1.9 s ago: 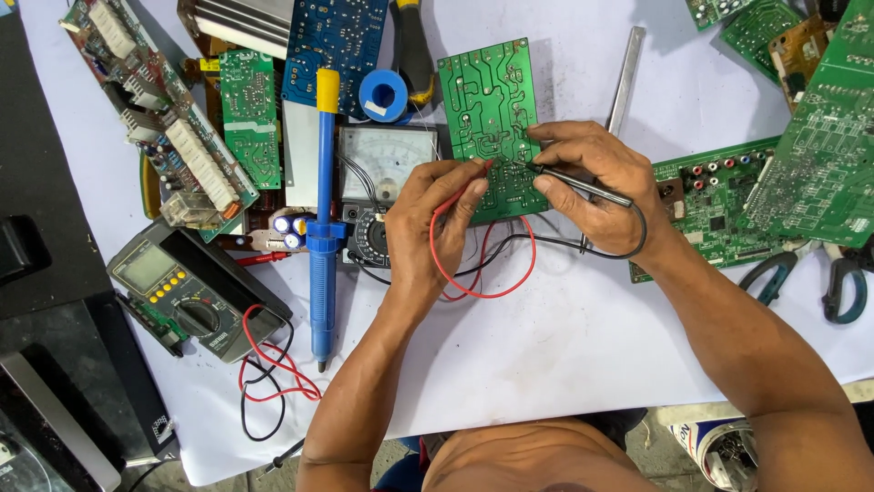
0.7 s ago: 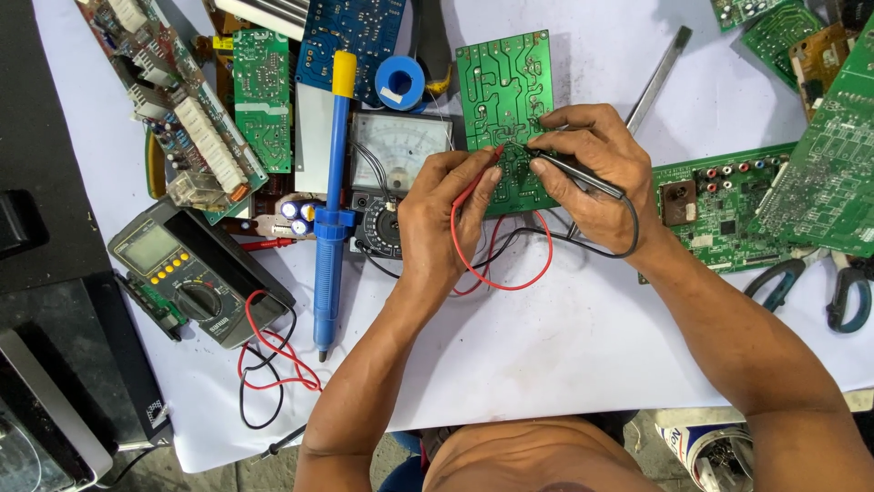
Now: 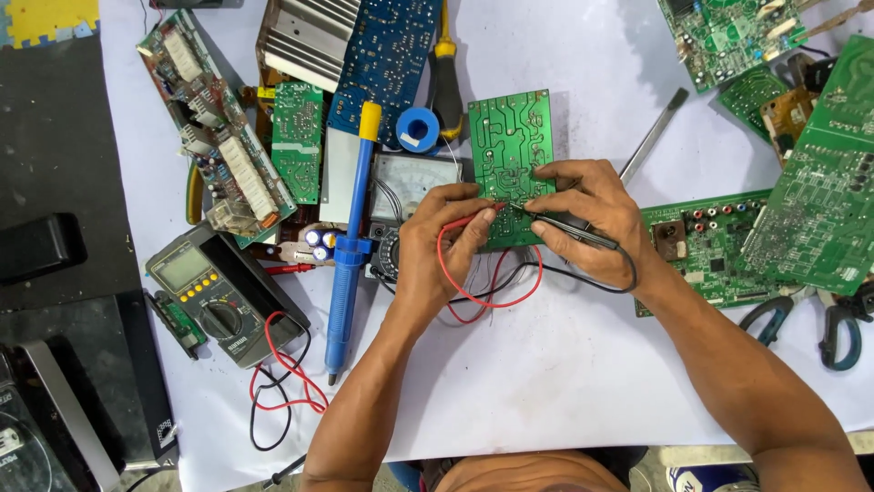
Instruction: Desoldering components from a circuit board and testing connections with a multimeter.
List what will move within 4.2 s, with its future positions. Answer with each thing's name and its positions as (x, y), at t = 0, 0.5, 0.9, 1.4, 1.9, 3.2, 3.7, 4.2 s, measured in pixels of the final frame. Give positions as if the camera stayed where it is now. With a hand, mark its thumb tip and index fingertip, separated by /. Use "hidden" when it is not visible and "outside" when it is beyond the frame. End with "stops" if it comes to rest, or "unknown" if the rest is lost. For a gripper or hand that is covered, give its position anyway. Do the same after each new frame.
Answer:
black multimeter probe: (571, 230) (571, 225) (575, 226) (572, 237) (565, 232) (560, 227) (559, 222) (553, 224)
right hand: (535, 223)/(529, 204) (535, 222)/(529, 204) (536, 221)/(529, 205) (529, 231)/(525, 214) (527, 224)/(524, 204) (522, 219)/(516, 201) (519, 215)/(514, 192) (517, 215)/(511, 194)

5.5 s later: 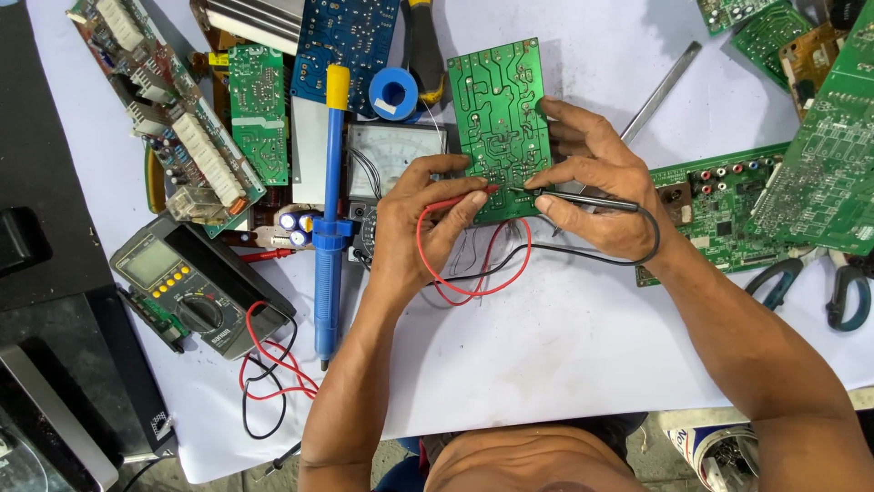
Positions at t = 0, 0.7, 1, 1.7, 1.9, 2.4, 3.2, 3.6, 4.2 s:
red multimeter probe: (457, 201) (464, 206) (465, 204) (449, 197) (447, 197) (485, 228) (467, 226) stops
black multimeter probe: (590, 201) (591, 195) (593, 191) (589, 196) (581, 196) (566, 210) (552, 227) (550, 227) (551, 220)
left hand: (480, 194)/(483, 179) (487, 203)/(487, 189) (489, 203)/(490, 187) (474, 193)/(477, 181) (472, 190)/(475, 182) (493, 215)/(489, 195) (484, 212)/(476, 198) stops
right hand: (537, 199)/(530, 182) (542, 201)/(534, 186) (542, 195)/(533, 180) (537, 195)/(530, 179) (531, 194)/(524, 177) (522, 208)/(515, 187) (511, 209)/(508, 188) stops

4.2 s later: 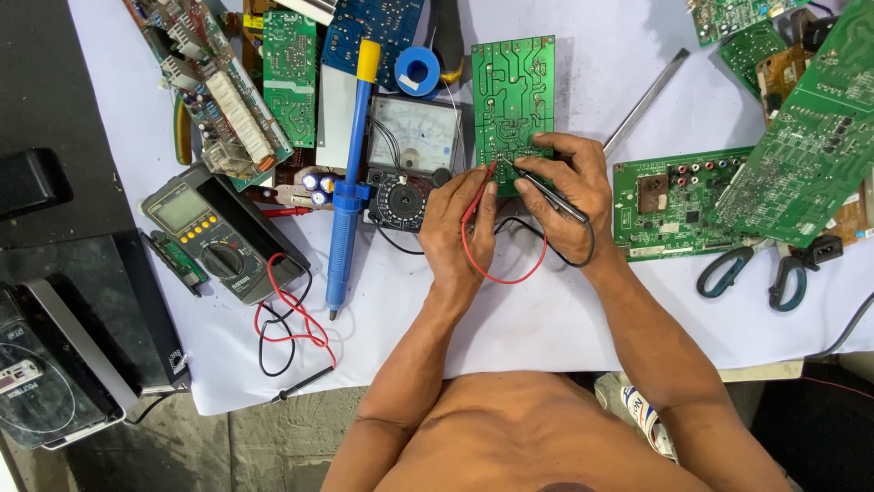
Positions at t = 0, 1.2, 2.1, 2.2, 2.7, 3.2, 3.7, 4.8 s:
black multimeter probe: (553, 195) (549, 192) (557, 198) (562, 199) (560, 199) (564, 201) (566, 201) (573, 200)
right hand: (520, 179)/(518, 160) (517, 173)/(517, 155) (523, 181)/(519, 165) (525, 183)/(522, 169) (523, 182)/(521, 167) (525, 186)/(522, 172) (530, 186)/(527, 173) (533, 181)/(535, 167)

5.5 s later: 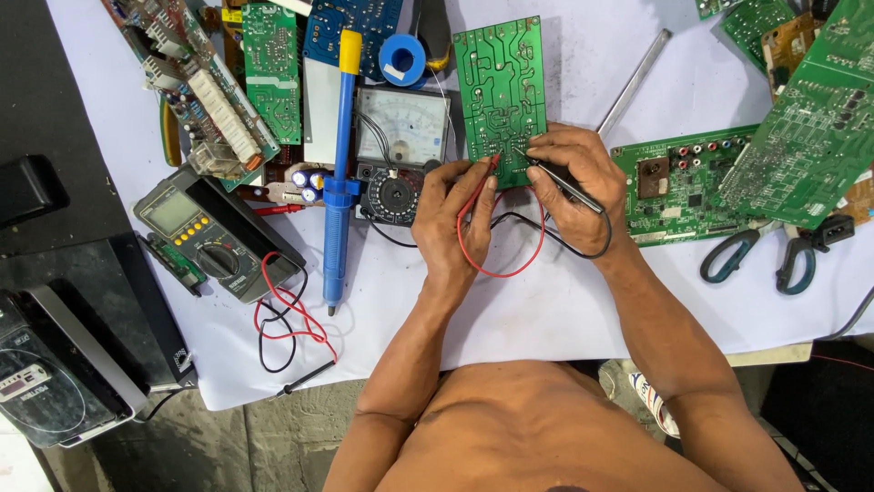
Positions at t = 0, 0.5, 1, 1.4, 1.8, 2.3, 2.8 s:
red multimeter probe: (479, 186) (478, 184) (489, 179) (490, 177) (497, 175) stops
left hand: (491, 178)/(486, 159) (492, 175)/(486, 156) (501, 170)/(495, 152) (499, 170)/(496, 153) (506, 170)/(501, 150) (507, 168)/(502, 148) (510, 171)/(508, 151)

